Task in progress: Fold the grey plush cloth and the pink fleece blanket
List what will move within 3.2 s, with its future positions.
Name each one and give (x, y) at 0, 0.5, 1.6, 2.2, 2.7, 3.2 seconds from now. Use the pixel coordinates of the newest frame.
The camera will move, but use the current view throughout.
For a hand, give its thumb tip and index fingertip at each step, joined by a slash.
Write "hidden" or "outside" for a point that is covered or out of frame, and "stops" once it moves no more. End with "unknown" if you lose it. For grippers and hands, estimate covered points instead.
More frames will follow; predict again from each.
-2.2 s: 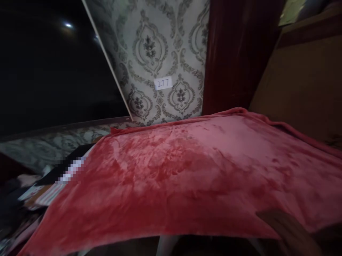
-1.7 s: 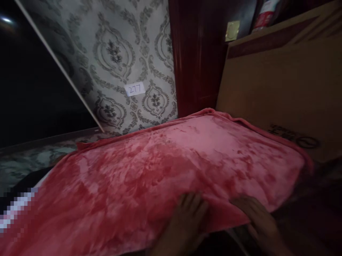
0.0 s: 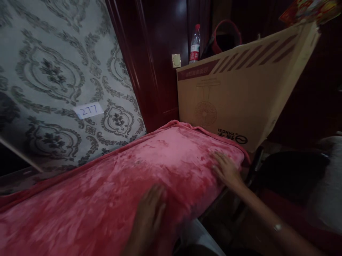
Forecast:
left hand: (162, 210)/(164, 192) (154, 217)/(152, 196) (153, 217)/(156, 199) (157, 224)/(156, 200) (94, 221)/(89, 210) (96, 221)/(93, 207)
right hand: (213, 166)/(210, 155) (212, 155)/(213, 149) (202, 146)/(202, 143) (165, 169)/(163, 162) (166, 170)/(164, 163) (137, 185)/(136, 174)

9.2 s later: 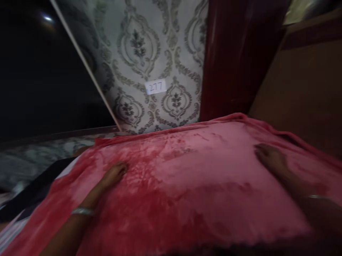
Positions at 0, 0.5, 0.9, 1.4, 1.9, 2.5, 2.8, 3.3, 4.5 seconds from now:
pink fleece blanket: (179, 181) (181, 177) (182, 181) (183, 180) (182, 181) (181, 184) (183, 187) (186, 188) (189, 190)
left hand: (128, 170)/(127, 174) (119, 159)/(118, 161) (107, 158)/(106, 159) (104, 156)/(103, 157) unknown
right hand: (252, 147)/(247, 147) (227, 157)/(222, 147) (214, 164)/(209, 149) (212, 150)/(209, 150) (229, 161)/(222, 161) (245, 180)/(239, 167) (240, 173)/(234, 165) (250, 176)/(241, 172) (285, 182)/(275, 176)

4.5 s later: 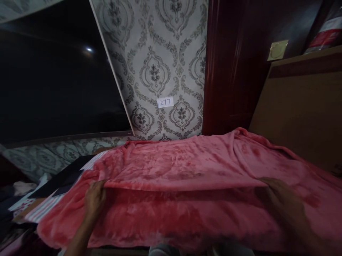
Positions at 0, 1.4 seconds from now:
pink fleece blanket: (184, 185) (189, 160)
left hand: (104, 186)/(107, 182) (92, 106)/(90, 110)
right hand: (265, 185)/(259, 181) (298, 86)/(297, 84)

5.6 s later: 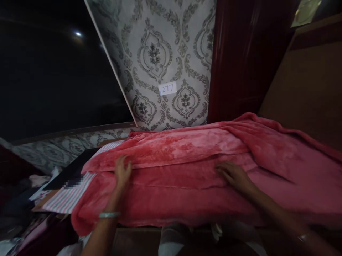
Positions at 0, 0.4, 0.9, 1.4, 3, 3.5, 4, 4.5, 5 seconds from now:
pink fleece blanket: (195, 171) (196, 171) (198, 171) (197, 173) (198, 169) (205, 170) (206, 170) (202, 172) (203, 174)
left hand: (137, 160)/(135, 154) (163, 166)/(166, 159) (157, 162)/(161, 161) (155, 176)/(160, 174) (149, 174)/(154, 164) (161, 185)/(165, 172) (151, 184)/(154, 173) (147, 188)/(150, 175) (142, 180)/(140, 169)
right hand: (219, 168)/(214, 169) (222, 155)/(219, 147) (238, 156)/(231, 153) (244, 176)/(237, 174) unknown

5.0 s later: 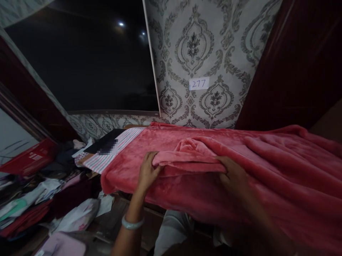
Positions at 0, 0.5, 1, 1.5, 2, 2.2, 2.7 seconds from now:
left hand: (160, 163)/(160, 153) (161, 167)/(159, 162) (158, 167)/(157, 162) (160, 166)/(162, 164) (162, 155)/(161, 149) (153, 146)/(152, 144) (134, 127)/(131, 126)
right hand: (220, 172)/(211, 159) (222, 180)/(213, 173) (205, 171)/(200, 158) (178, 157)/(170, 155) (177, 169)/(174, 158) (200, 186)/(198, 161) (200, 201)/(194, 171)

